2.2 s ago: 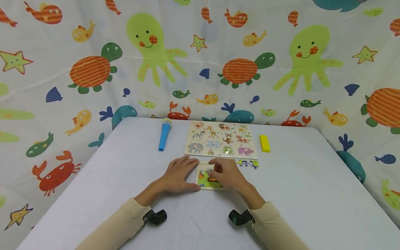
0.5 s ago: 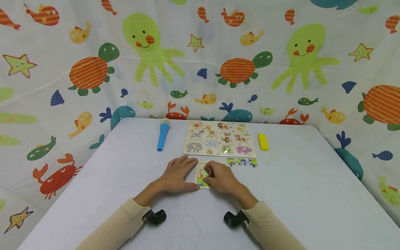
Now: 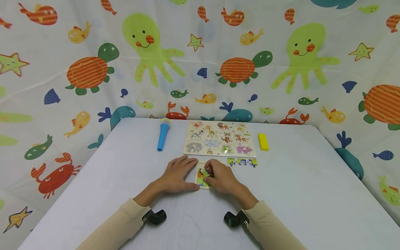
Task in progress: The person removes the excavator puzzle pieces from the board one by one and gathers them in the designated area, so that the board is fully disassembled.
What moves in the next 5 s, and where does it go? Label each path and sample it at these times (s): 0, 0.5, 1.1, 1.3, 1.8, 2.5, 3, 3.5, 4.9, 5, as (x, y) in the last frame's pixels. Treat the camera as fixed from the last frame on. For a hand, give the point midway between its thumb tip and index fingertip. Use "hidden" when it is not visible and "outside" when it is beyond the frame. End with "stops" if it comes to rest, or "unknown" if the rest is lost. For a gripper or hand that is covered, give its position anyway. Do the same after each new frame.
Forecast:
green and orange jigsaw edge piece: (202, 173) (203, 173) (204, 175) (205, 175) (204, 170) (213, 166) (224, 166) (229, 168) (232, 172) (232, 172)
right hand: (201, 174) (200, 174) (200, 178) (200, 178) (200, 173) (209, 165) (223, 164) (229, 166) (231, 170) (231, 170)

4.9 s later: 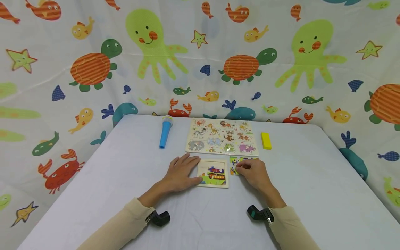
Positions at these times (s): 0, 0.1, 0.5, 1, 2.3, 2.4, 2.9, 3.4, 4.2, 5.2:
purple and orange jigsaw center piece: (212, 173) (212, 173) (212, 173) (212, 173) (212, 173) (212, 173) (212, 171) (212, 170) (213, 169) (218, 166)
right hand: (233, 169) (233, 169) (233, 169) (233, 168) (208, 168) (207, 169) (206, 171) (207, 171) (207, 169) (214, 160)

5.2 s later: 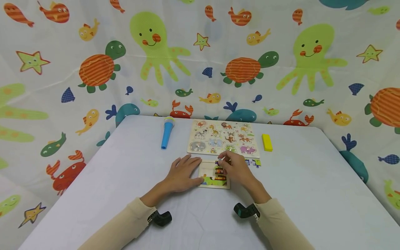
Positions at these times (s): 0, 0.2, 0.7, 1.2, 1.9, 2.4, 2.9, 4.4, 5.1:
purple and orange jigsaw center piece: (219, 167) (224, 165) (236, 164) (247, 167) (248, 172) (248, 172) (248, 173) (246, 172) hidden
right hand: (215, 161) (219, 159) (231, 158) (243, 160) (245, 169) (245, 170) (245, 171) (243, 174) (229, 169)

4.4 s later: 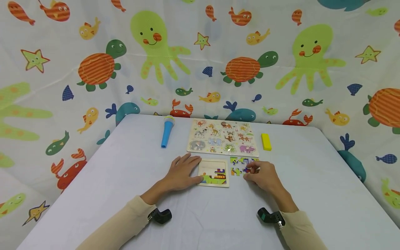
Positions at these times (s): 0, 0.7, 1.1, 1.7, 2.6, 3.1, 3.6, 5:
purple and red jigsaw edge piece: (221, 173) (221, 173) (221, 173) (220, 172) (220, 172) (221, 171) (223, 172) (238, 168)
right hand: (242, 172) (228, 168) (219, 172) (217, 175) (218, 174) (218, 174) (217, 176) (237, 168)

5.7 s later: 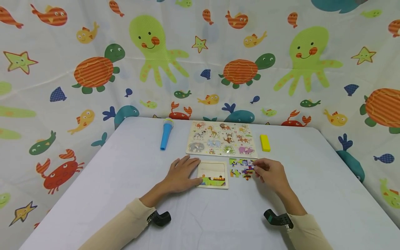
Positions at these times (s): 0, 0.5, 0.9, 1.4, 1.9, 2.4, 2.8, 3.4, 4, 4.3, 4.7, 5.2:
right hand: (251, 166) (255, 168) (256, 170) (256, 171) (256, 172) (255, 173) (255, 173) (240, 167) (214, 171) (205, 175) (202, 179) (200, 183)

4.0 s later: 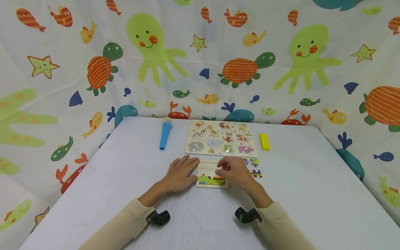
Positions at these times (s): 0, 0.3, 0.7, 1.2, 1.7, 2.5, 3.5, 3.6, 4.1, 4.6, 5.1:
green and blue jigsaw corner piece: (203, 181) (203, 181) (202, 180) (204, 180) (204, 180) (203, 180) (213, 176) (218, 175) (230, 175) (234, 180) (235, 182)
right hand: (213, 171) (204, 175) (201, 178) (200, 182) (201, 182) (202, 180) (212, 173) (215, 172) (228, 173) (233, 179) (233, 181)

